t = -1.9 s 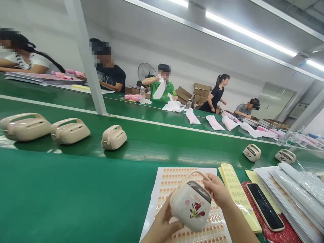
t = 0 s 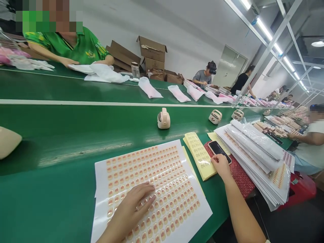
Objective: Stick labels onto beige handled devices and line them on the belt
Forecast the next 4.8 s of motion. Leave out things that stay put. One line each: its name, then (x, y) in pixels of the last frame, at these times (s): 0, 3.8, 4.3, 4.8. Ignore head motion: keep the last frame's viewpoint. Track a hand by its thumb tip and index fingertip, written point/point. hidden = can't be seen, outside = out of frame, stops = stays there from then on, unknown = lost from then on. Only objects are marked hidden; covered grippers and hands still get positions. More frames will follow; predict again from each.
beige handled device: (8, 142) (103, 188) (124, 186) (126, 186)
left hand: (153, 199)/(156, 192) (61, 200)/(89, 175) (104, 190)/(97, 176) (111, 188)/(101, 175)
right hand: (212, 159)/(211, 160) (125, 193)/(130, 183) (132, 181)/(141, 178) (132, 183)/(139, 181)

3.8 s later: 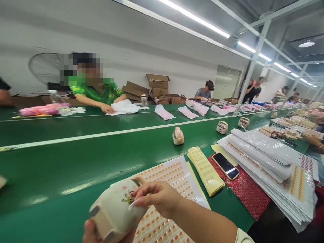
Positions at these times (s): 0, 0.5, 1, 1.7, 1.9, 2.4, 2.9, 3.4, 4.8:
beige handled device: (117, 210) (135, 205) (136, 206) (136, 206) (134, 207) (127, 209) (120, 211) (122, 205) (122, 210)
left hand: (85, 221)/(107, 197) (118, 208)/(113, 198) (123, 206)/(116, 196) (123, 206)/(116, 197) (122, 206)/(114, 199) unknown
right hand: (133, 207)/(138, 199) (140, 198)/(148, 196) (140, 201)/(146, 198) (143, 199)/(147, 197) (139, 202)/(141, 203) (212, 164)/(214, 166) (199, 168)/(197, 165) (164, 164)/(162, 167) (126, 206)/(128, 204)

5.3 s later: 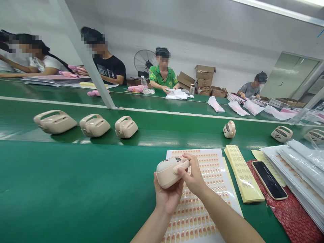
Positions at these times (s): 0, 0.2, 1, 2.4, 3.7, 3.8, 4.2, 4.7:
beige handled device: (171, 171) (173, 173) (190, 177) (200, 183) (201, 128) (211, 129) stops
left hand: (160, 173)/(171, 159) (158, 175)/(170, 161) (194, 188)/(183, 164) (196, 199)/(195, 175) (200, 191)/(203, 191) stops
right hand: (178, 170)/(181, 158) (191, 160)/(187, 157) (195, 158)/(197, 160) (192, 187)/(194, 159) (202, 131)/(205, 126) (207, 138)/(209, 132) (254, 181)/(252, 177) (249, 180)/(247, 181)

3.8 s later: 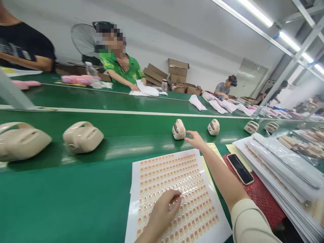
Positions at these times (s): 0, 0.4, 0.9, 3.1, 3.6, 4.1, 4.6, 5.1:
beige handled device: (83, 138) (83, 138) (83, 138) (104, 136) (176, 170) (173, 225) (161, 217) (174, 206)
left hand: (180, 198)/(183, 197) (182, 202)/(182, 200) (181, 201)/(181, 198) (105, 131)/(102, 136) (168, 171)/(166, 163) (162, 216)/(179, 202) (133, 218)/(155, 191) (166, 191)/(164, 177)
right hand: (184, 139)/(186, 132) (230, 172)/(228, 169) (226, 173)/(224, 174) (234, 176)/(231, 174) (181, 166)/(187, 144) (193, 193)/(207, 159) (198, 178)/(195, 164) (183, 190)/(186, 189)

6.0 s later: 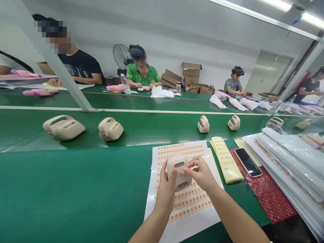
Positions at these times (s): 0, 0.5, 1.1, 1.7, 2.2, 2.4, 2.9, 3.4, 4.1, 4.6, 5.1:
beige handled device: (179, 172) (178, 172) (161, 173) (162, 176) (160, 174) (152, 172) stops
left hand: (175, 166)/(169, 159) (175, 166)/(168, 161) (154, 170)/(155, 160) (147, 172)/(152, 166) (141, 178)/(152, 163) (132, 177)/(147, 163) (134, 177)/(148, 165) (136, 177)/(148, 164) (135, 177)/(150, 163) (136, 177)/(149, 165) (138, 177)/(150, 163)
right hand: (183, 169)/(185, 170) (184, 170)/(184, 174) (228, 162)/(228, 165) (224, 155)/(221, 160) (186, 146)/(183, 146) (179, 148)/(180, 150) (161, 170)/(165, 173) (162, 170)/(166, 174) (161, 170)/(168, 173) (162, 171)/(167, 173) (164, 171)/(163, 175)

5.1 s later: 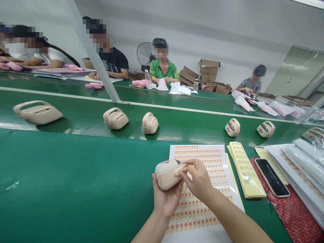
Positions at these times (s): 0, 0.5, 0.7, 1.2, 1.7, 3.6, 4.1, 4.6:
beige handled device: (170, 173) (173, 174) (176, 175) (187, 182) (196, 188) (202, 156) (204, 125) (207, 125)
left hand: (156, 173)/(169, 162) (158, 173)/(173, 164) (161, 178)/(171, 166) (192, 190)/(184, 166) (197, 202)/(188, 172) (193, 191)/(188, 174) unknown
right hand: (182, 172)/(181, 177) (181, 170)/(181, 162) (199, 148)/(196, 144) (198, 148)/(197, 148) (198, 179)/(199, 177) (203, 148)/(207, 147) (202, 120)/(202, 120) (237, 169)/(234, 161)

